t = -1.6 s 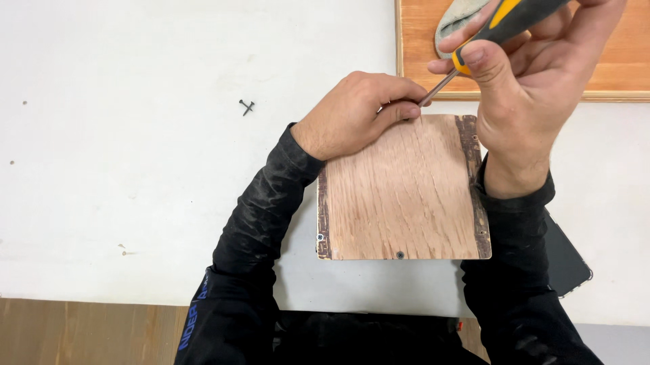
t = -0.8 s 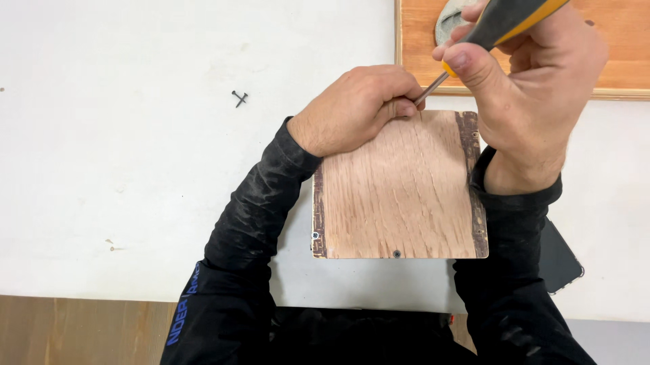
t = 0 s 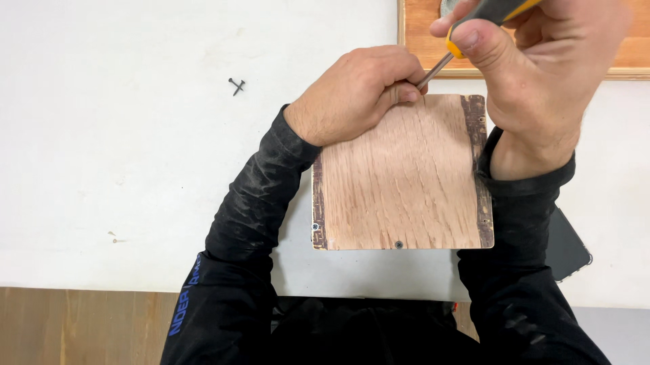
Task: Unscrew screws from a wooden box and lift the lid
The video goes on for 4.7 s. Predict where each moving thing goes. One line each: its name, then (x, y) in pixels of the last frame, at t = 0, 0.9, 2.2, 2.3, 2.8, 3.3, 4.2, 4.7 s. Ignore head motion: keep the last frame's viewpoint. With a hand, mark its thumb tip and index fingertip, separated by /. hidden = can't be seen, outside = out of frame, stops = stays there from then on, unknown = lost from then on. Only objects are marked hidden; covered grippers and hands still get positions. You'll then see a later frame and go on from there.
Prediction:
yellow and black screwdriver: (475, 24) (463, 18) (456, 13) (455, 11) (456, 46) (466, 34) (492, 14) outside
left hand: (414, 93)/(411, 97) (416, 93)/(407, 95) (427, 90)/(416, 90) (427, 88)/(413, 91) (429, 82)/(427, 87) (427, 84)/(422, 91) (422, 94)/(409, 98) (420, 93)/(407, 97)
right hand: (452, 12)/(456, 25) (452, 30)/(454, 4) outside outside/(629, 13) outside outside outside outside

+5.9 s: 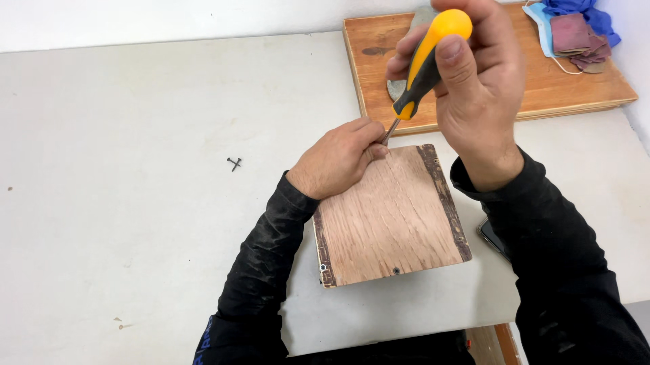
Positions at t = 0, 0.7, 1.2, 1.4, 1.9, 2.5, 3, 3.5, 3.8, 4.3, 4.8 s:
yellow and black screwdriver: (417, 87) (411, 89) (415, 87) (412, 84) (404, 97) (412, 98) (423, 86) (420, 85) (433, 88) (428, 94) (435, 95)
silver screw: hidden (438, 52) (454, 48) hidden hidden hidden hidden hidden hidden hidden hidden
left hand: (381, 147)/(375, 150) (379, 147)/(375, 148) (382, 146)/(376, 150) (382, 146)/(379, 148) (387, 148)/(378, 152) (390, 143)/(380, 148) (386, 145)/(378, 149) (386, 145)/(375, 150) (391, 144)/(388, 146) (387, 145)/(381, 154) (391, 148)/(383, 152)
right hand: (450, 41)/(436, 11) (414, 51)/(442, 31) (443, 43)/(442, 17) (550, 48)/(544, 17) (533, 64)/(525, 56) (517, 47)/(523, 27) (503, 30)/outside (465, 12)/(420, 42) (449, 16)/(435, 50) (452, 25)/(423, 56) (463, 38)/(438, 62)

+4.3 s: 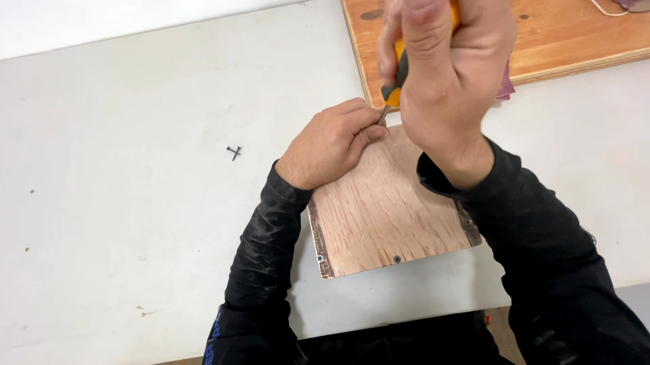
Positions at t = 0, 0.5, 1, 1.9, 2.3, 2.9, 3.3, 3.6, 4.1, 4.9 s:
yellow and black screwdriver: (404, 71) (416, 71) (408, 56) (398, 54) (396, 52) (428, 73) (433, 55) (408, 67) (396, 79) (398, 50)
left hand: (382, 126)/(376, 136) (386, 129)/(379, 133) (387, 131)/(381, 133) (389, 133)/(375, 133) (393, 133)/(370, 129) (390, 135)/(383, 133) (386, 124)/(392, 104) (391, 129)/(396, 122) (394, 133)/(394, 124) (382, 115)/(385, 106)
right hand: outside/(399, 23) outside/(419, 28) (376, 57)/outside (401, 95)/outside (392, 67)/outside (426, 36)/(378, 8) (453, 7)/outside (461, 3)/(371, 30) (435, 39)/(367, 12) (407, 47)/outside

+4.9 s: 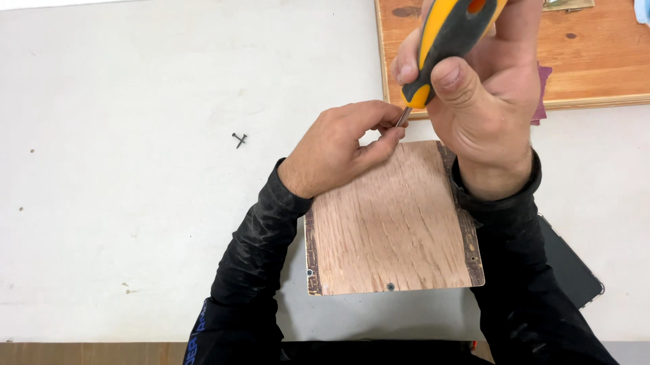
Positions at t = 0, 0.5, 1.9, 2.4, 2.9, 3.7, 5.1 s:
yellow and black screwdriver: (431, 69) (431, 73) (427, 85) (419, 86) (419, 87) (415, 80) (419, 73)
left hand: (401, 133)/(405, 123) (401, 136)/(399, 132) (404, 140)/(398, 141) (407, 145)/(391, 140) (409, 145)/(382, 141) (405, 141)/(397, 138) (399, 143)/(399, 146)
right hand: (442, 67)/outside (409, 79)/outside (456, 85)/(434, 57) (476, 61)/(422, 56) (446, 87)/(432, 57) (456, 64)/(426, 43) (416, 68)/(416, 63)

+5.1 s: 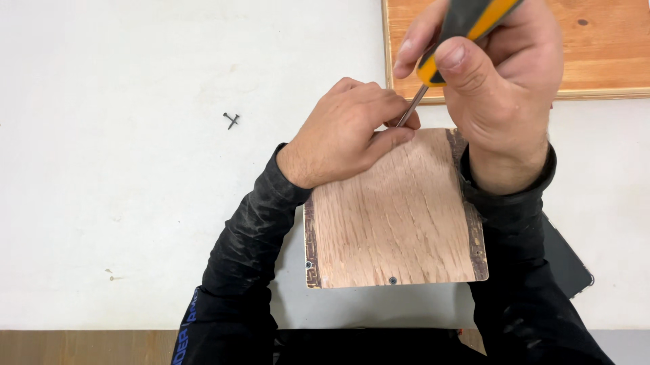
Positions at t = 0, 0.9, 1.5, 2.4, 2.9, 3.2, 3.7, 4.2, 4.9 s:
yellow and black screwdriver: (447, 49) (470, 62) (460, 55) (454, 28) (518, 58) (524, 97) (546, 251) (492, 269) (482, 278)
black screw: hidden (395, 127) (397, 129) (397, 116) (359, 111) (312, 132) (251, 161) stops
black screw: (392, 280) (392, 280) (392, 280) (392, 280) (392, 280) (392, 280) (392, 280) (392, 280) (379, 280)
left hand: (410, 129)/(408, 131) (410, 135)/(403, 131) (412, 136)/(392, 128) (414, 116)/(389, 114) (373, 107)/(346, 104) (251, 88)/(238, 96) (240, 86)/(227, 92) (426, 292)/(430, 263) (393, 308)/(407, 301)
right hand: (448, 43)/(442, 37) (458, 44)/(441, 26) (453, 50)/(429, 34) (454, 39)/(432, 25) (559, 43)/(566, 61) unknown

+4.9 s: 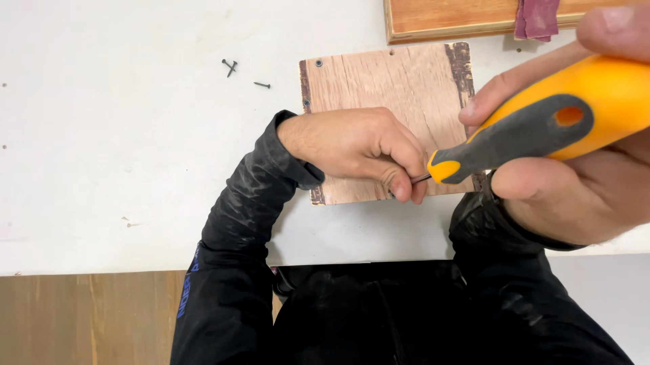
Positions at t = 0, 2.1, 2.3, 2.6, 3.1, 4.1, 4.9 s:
yellow and black screwdriver: (498, 145) (493, 166) (486, 163) (477, 178) (466, 193) (478, 192) (478, 211)
left hand: (408, 199)/(421, 200) (409, 185)/(409, 203) (408, 192)/(413, 202) (404, 198)/(418, 203) (413, 199)/(416, 197) (411, 210)/(418, 203) (402, 208)/(426, 204)
right hand: (511, 175)/(527, 91) (486, 134)/(510, 158) (474, 132)/(534, 158) (456, 195)/(472, 136) (548, 269)/(439, 132) (538, 240)/(573, 146) (512, 226)/(447, 184)

